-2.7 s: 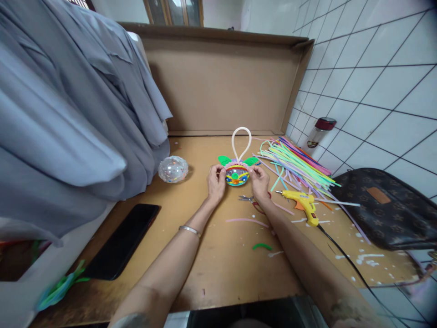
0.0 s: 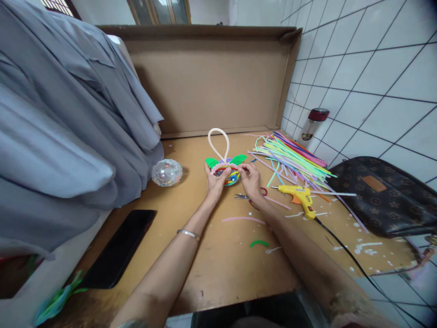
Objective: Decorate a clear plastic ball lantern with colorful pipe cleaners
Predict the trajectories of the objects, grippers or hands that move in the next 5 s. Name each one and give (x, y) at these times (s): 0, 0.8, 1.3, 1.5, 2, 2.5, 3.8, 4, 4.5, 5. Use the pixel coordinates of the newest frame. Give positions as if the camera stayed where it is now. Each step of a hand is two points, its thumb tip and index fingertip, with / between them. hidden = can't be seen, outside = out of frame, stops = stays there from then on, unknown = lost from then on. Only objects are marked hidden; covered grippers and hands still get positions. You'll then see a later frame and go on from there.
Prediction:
twisted pink pipe cleaner arc: (226, 165) (225, 163) (234, 192) (233, 206) (227, 207) stops
yellow hot glue gun: (300, 195) (300, 195) (300, 195) (300, 195) (299, 193) (299, 191) (260, 168) stops
right hand: (239, 168)/(237, 170) (238, 167)/(236, 168) (245, 192)/(245, 195) (244, 205)/(244, 207) (291, 196)/(305, 195) (297, 195)/(307, 195) (259, 177)/(263, 172) stops

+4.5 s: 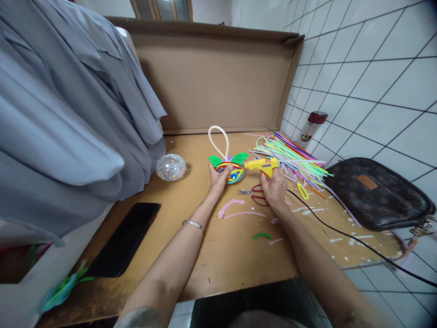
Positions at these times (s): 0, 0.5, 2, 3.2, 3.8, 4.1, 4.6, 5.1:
twisted pink pipe cleaner arc: (230, 202) (230, 202) (230, 202) (235, 174) (234, 161) stops
yellow hot glue gun: (263, 165) (261, 165) (274, 171) (282, 186) stops
left hand: (231, 165)/(220, 161) (231, 166)/(220, 160) (231, 165)/(220, 161) (230, 164)/(224, 163) (222, 160)/(226, 162) (222, 161)/(224, 163) (221, 163)/(220, 162) (221, 165)/(222, 167)
right hand: (264, 174)/(267, 171) (261, 173)/(265, 168) (270, 176)/(276, 176) (244, 180)/(247, 183) (245, 166)/(244, 167) stops

